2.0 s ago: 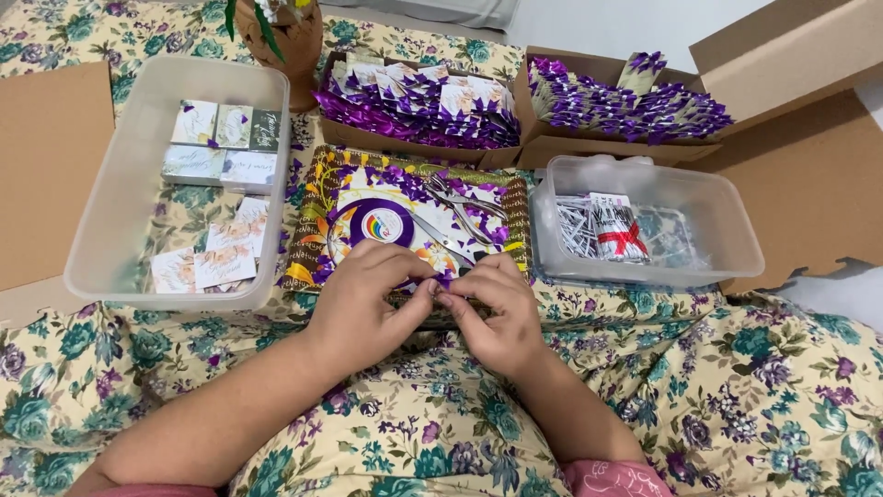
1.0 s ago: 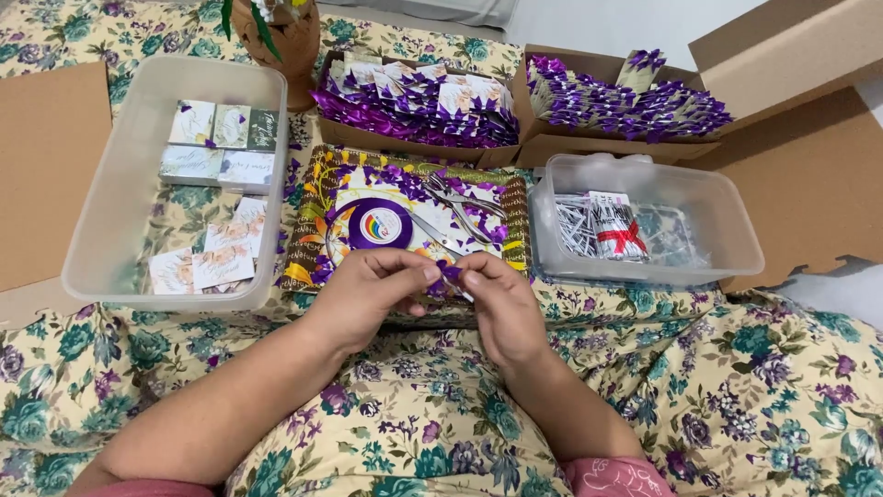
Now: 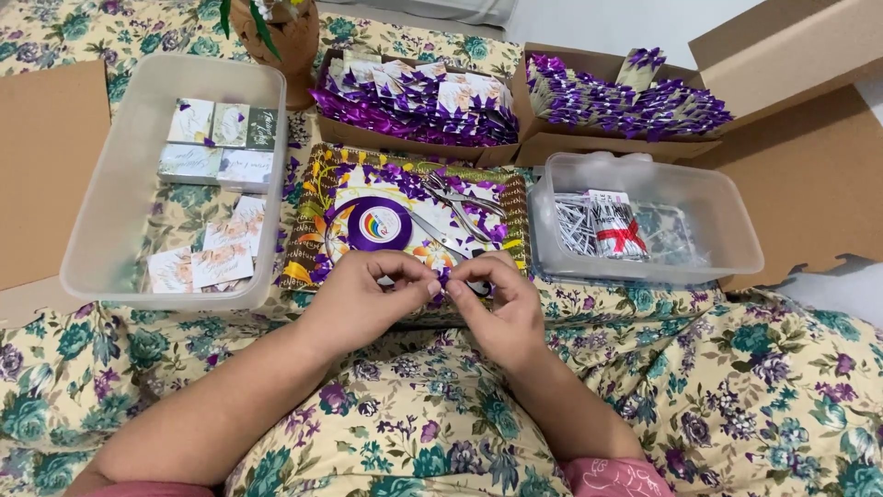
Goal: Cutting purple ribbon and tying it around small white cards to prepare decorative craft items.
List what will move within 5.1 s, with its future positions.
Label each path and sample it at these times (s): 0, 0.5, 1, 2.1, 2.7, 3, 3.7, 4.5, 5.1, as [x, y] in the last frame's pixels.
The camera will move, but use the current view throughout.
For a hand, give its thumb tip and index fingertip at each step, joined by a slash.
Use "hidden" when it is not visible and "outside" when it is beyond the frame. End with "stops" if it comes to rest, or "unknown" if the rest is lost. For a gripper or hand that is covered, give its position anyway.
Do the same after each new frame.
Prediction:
left hand: [428, 293]/[433, 289] [424, 290]/[431, 286] [426, 288]/[432, 276] [427, 275]/[429, 278] [415, 276]/[430, 276] [424, 278]/[433, 273] [434, 283]/[440, 277] [426, 289]/[435, 284] [412, 256]/[437, 261]
right hand: [449, 285]/[451, 277] [447, 285]/[446, 285] [454, 282]/[451, 286] [434, 299]/[442, 301] [438, 299]/[443, 303] [431, 302]/[437, 306] [436, 296]/[442, 286] [446, 286]/[450, 280] [454, 273]/[454, 274]

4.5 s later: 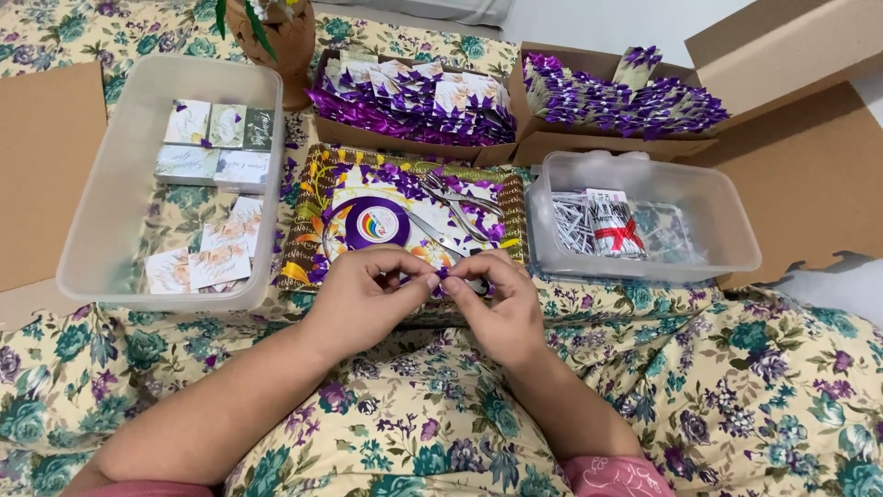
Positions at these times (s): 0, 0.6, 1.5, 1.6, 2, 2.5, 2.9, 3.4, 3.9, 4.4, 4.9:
small purple ribbon piece: [441, 275] [438, 270] [443, 274] [444, 273] [442, 263] [441, 267] [439, 257] [436, 264] [435, 262] [453, 257] [466, 240]
left hand: [423, 286]/[433, 281] [409, 253]/[435, 258] [427, 265]/[433, 266] [432, 265]/[435, 265] [432, 259]/[438, 258] [432, 263]/[439, 260] [432, 271]/[432, 260] [428, 262]/[433, 258] [430, 260]/[433, 260] [232, 183]/[229, 165] [229, 252]/[251, 230]
right hand: [444, 283]/[448, 277] [452, 270]/[452, 272] [429, 294]/[435, 299] [429, 292]/[435, 296] [432, 290]/[438, 294] [423, 294]/[431, 293] [432, 287]/[438, 287] [428, 293]/[435, 289] [431, 289]/[434, 299] [449, 275]/[450, 282] [455, 268]/[456, 268]

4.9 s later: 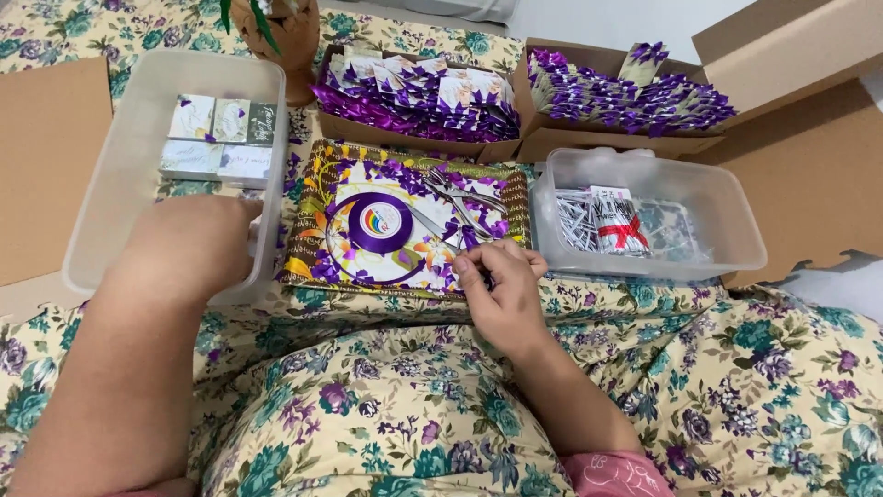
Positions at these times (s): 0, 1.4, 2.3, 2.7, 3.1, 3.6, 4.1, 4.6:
small white floral card: hidden [304, 176] [390, 193] [401, 209] [407, 215] [409, 220] [396, 217] [390, 217]
metal hole punch: [462, 197] [450, 196] [456, 226] [453, 236] [453, 241] [455, 242] [455, 240] [448, 219]
left hand: [229, 250]/[251, 228] [303, 204]/[299, 195] [404, 210]/[397, 215] [414, 233]/[406, 218] [420, 237]/[413, 217] [420, 240]/[415, 219] [417, 231]/[411, 216] [406, 218]/[394, 205]
right hand: [456, 266]/[457, 267] [459, 227]/[463, 183] [461, 241]/[466, 225] [460, 253]/[464, 232] [460, 256]/[468, 239] [462, 262]/[468, 246] [450, 260]/[470, 240] [467, 234]/[458, 215]

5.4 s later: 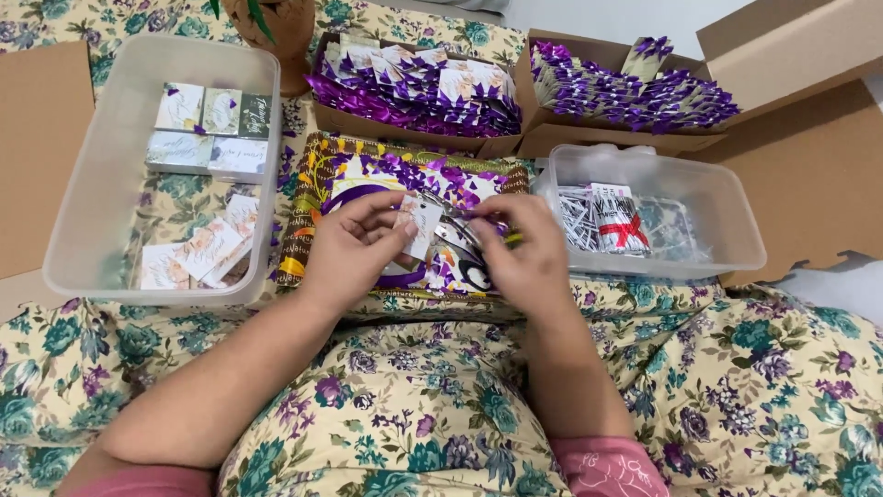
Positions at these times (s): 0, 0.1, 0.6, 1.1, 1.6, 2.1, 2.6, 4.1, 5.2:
small purple ribbon piece: [465, 215] [485, 216] [467, 223] [447, 236] [445, 242] [452, 245] [450, 254] [449, 253] [462, 291]
small white floral card: [418, 226] [424, 232] [440, 251] [439, 258] [440, 269] [440, 269] [439, 289] [438, 289] [440, 312]
left hand: [411, 230]/[406, 201] [416, 236]/[411, 207] [431, 255]/[429, 224] [433, 258]/[432, 226] [433, 253]/[434, 240] [434, 247]/[437, 241] [433, 267]/[438, 261] [434, 264]/[434, 255] [443, 287]/[448, 280]
right hand: [471, 226]/[474, 215] [494, 219]/[504, 208] [472, 226]/[479, 218] [462, 237]/[461, 232] [453, 245]/[461, 233] [481, 240]/[460, 219] [461, 258]/[473, 209] [465, 264]/[464, 249] [462, 277]/[460, 252]

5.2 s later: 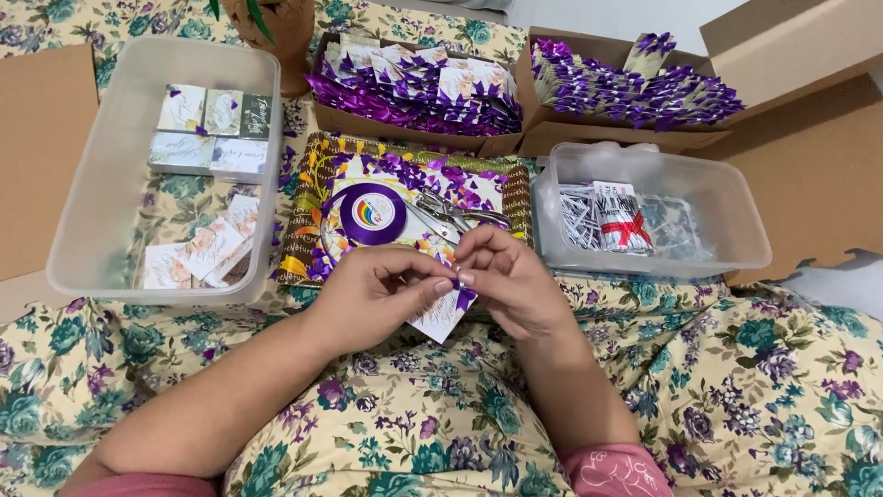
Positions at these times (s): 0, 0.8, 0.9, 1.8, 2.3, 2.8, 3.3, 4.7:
small purple ribbon piece: [462, 291] [452, 273] [452, 275] [455, 274] [451, 273] [445, 266] [446, 269] [448, 276]
left hand: [443, 287]/[448, 280] [440, 283]/[445, 277] [440, 285]/[447, 275] [441, 288]/[444, 274] [437, 281]/[440, 274] [436, 280]/[442, 276] [435, 276]/[440, 273] [444, 286]/[443, 251]
right hand: [462, 278]/[460, 252] [461, 274]/[469, 236] [459, 279]/[469, 237] [464, 271]/[478, 227] [461, 277]/[463, 243] [448, 282]/[451, 261] [449, 287]/[449, 273] [458, 282]/[466, 262]

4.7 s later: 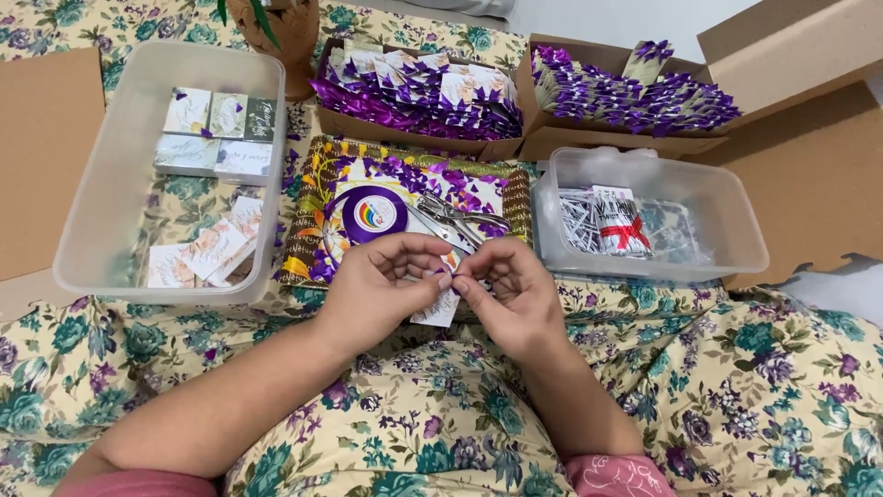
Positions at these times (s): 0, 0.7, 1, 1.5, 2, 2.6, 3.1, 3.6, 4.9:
small purple ribbon piece: [450, 276] [450, 279] [449, 282] [448, 284] [449, 281] [449, 280] [451, 278] [448, 301] hidden
small white floral card: [437, 300] [444, 304] [443, 307] [443, 311] [441, 307] [439, 311] [435, 299] [423, 310] hidden
left hand: [446, 286]/[445, 251] [443, 297]/[446, 273] [444, 294]/[451, 277] [431, 277]/[447, 271] [430, 293]/[441, 293] [433, 292]/[439, 289] [429, 288]/[435, 288] [432, 295]/[440, 300] [423, 272]/[434, 270]
right hand: [460, 282]/[468, 262] [464, 283]/[492, 264] [464, 287]/[490, 268] [464, 286]/[494, 268] [455, 288]/[482, 283] [453, 287]/[481, 283] [474, 269]/[456, 266] [457, 286]/[443, 288] [384, 58]/[384, 52]

